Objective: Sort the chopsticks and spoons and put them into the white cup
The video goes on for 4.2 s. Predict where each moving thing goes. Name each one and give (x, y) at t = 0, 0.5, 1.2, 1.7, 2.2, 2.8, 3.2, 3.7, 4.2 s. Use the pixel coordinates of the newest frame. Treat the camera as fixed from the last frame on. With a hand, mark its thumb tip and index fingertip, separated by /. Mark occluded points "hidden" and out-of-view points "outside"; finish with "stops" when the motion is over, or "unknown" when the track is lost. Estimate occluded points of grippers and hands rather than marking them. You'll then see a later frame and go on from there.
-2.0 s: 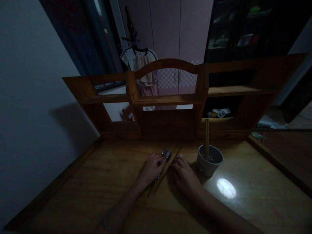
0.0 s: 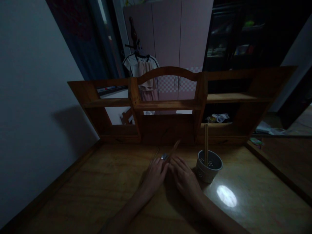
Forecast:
left hand: (167, 165)/(168, 166) (168, 163)/(171, 160) (171, 169)/(175, 171) (170, 167)/(174, 169) (171, 168)/(174, 167) (171, 169)/(172, 166) (174, 173)/(176, 172) stops
right hand: (176, 172)/(169, 163) (173, 160)/(171, 147) (160, 154)/(154, 154) (164, 146)/(159, 141) (163, 147)/(159, 146) (165, 146)/(162, 145) (163, 149)/(167, 152) stops

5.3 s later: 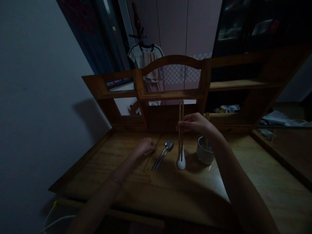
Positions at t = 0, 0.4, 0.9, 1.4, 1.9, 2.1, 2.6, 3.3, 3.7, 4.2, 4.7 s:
bunch of brown wooden chopsticks: (181, 131) (182, 131) (184, 129) (183, 130) (161, 132) (158, 133) (156, 137) (152, 139) (153, 140) (155, 137) (153, 136)
brown wooden chopsticks: (153, 153) (153, 150) (146, 128) (146, 131) (150, 133) (149, 134) (150, 137) hidden hidden hidden hidden
left hand: (156, 150)/(153, 148) (163, 141)/(160, 141) (149, 123)/(149, 123) (151, 129)/(150, 130) (154, 131)/(155, 132) (153, 131)/(155, 131) (153, 134)/(156, 131) (155, 138)/(157, 132) (155, 142)/(158, 137) (156, 140)/(157, 134) (157, 140)/(159, 135)
right hand: (178, 123)/(179, 125) (180, 122)/(181, 124) (181, 121)/(182, 123) (180, 122)/(182, 124) (161, 130)/(163, 133) (158, 132)/(157, 134) (155, 137)/(152, 134) (153, 139)/(150, 136) (154, 142)/(154, 142) (158, 137)/(160, 140) (160, 141)/(158, 141)

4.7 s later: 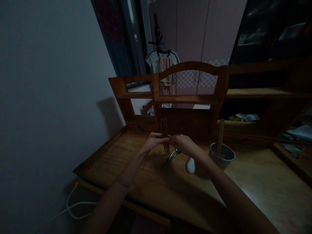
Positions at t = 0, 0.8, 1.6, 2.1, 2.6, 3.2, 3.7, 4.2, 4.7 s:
bunch of brown wooden chopsticks: (165, 136) (164, 134) (157, 112) (153, 112) stops
left hand: (169, 140)/(171, 137) (169, 134)/(169, 133) (156, 101)/(158, 102) (151, 102)/(154, 102) stops
right hand: (171, 142)/(169, 142) (185, 135)/(184, 139) (179, 150)/(168, 140) (175, 145)/(164, 138) (176, 146)/(165, 138) (176, 144)/(166, 137) (176, 144)/(165, 137) (177, 144)/(167, 137) (177, 142)/(168, 137)

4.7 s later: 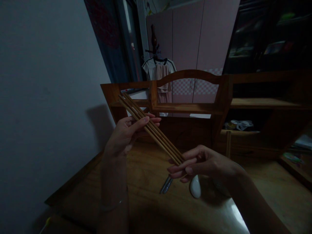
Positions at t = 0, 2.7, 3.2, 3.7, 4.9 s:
bunch of brown wooden chopsticks: (153, 131) (176, 156) (180, 157) (180, 157) (189, 149)
pair of light wooden chopsticks: (228, 151) (228, 151) (232, 155) hidden (233, 147)
left hand: (151, 117)/(154, 117) (184, 159)/(182, 158) (189, 160)/(187, 159) (189, 158)/(188, 158) (196, 153)/(194, 152)

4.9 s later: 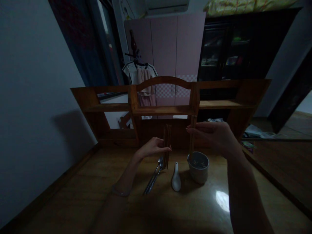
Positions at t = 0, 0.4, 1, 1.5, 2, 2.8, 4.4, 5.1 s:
bunch of brown wooden chopsticks: (167, 147) (168, 150) (165, 151) (167, 151) (169, 152) (169, 153) stops
pair of light wooden chopsticks: (192, 139) (201, 136) (170, 151) (171, 152) (173, 151) hidden hidden hidden
left hand: (172, 150)/(172, 149) (172, 153)/(173, 152) (167, 157)/(167, 155) (168, 157)/(165, 157) (170, 159)/(165, 159) (171, 159)/(167, 158) (178, 165)/(180, 165) (180, 164)/(184, 167)
right hand: (192, 130)/(191, 128) (203, 127)/(201, 124) (169, 143)/(171, 143) (170, 148)/(169, 146) (172, 153)/(171, 151) (172, 151)/(172, 150) (165, 149)/(160, 144) (166, 148)/(160, 149)

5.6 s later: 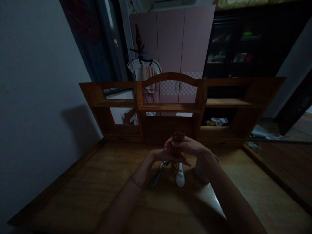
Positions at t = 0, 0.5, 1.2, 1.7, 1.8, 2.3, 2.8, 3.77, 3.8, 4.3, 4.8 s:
pair of light wooden chopsticks: hidden hidden hidden hidden hidden (179, 147) (196, 129) (214, 147) (214, 147) (210, 151) (211, 150)
right hand: (173, 144)/(167, 146) (173, 143)/(168, 145) (173, 143)/(167, 146) (182, 142)/(180, 137) (182, 141)/(182, 140) (180, 138)/(185, 142) (207, 111)/(203, 112) (219, 132)/(216, 134) (219, 132)/(216, 134) (213, 140)/(211, 141) (223, 174)/(219, 147)

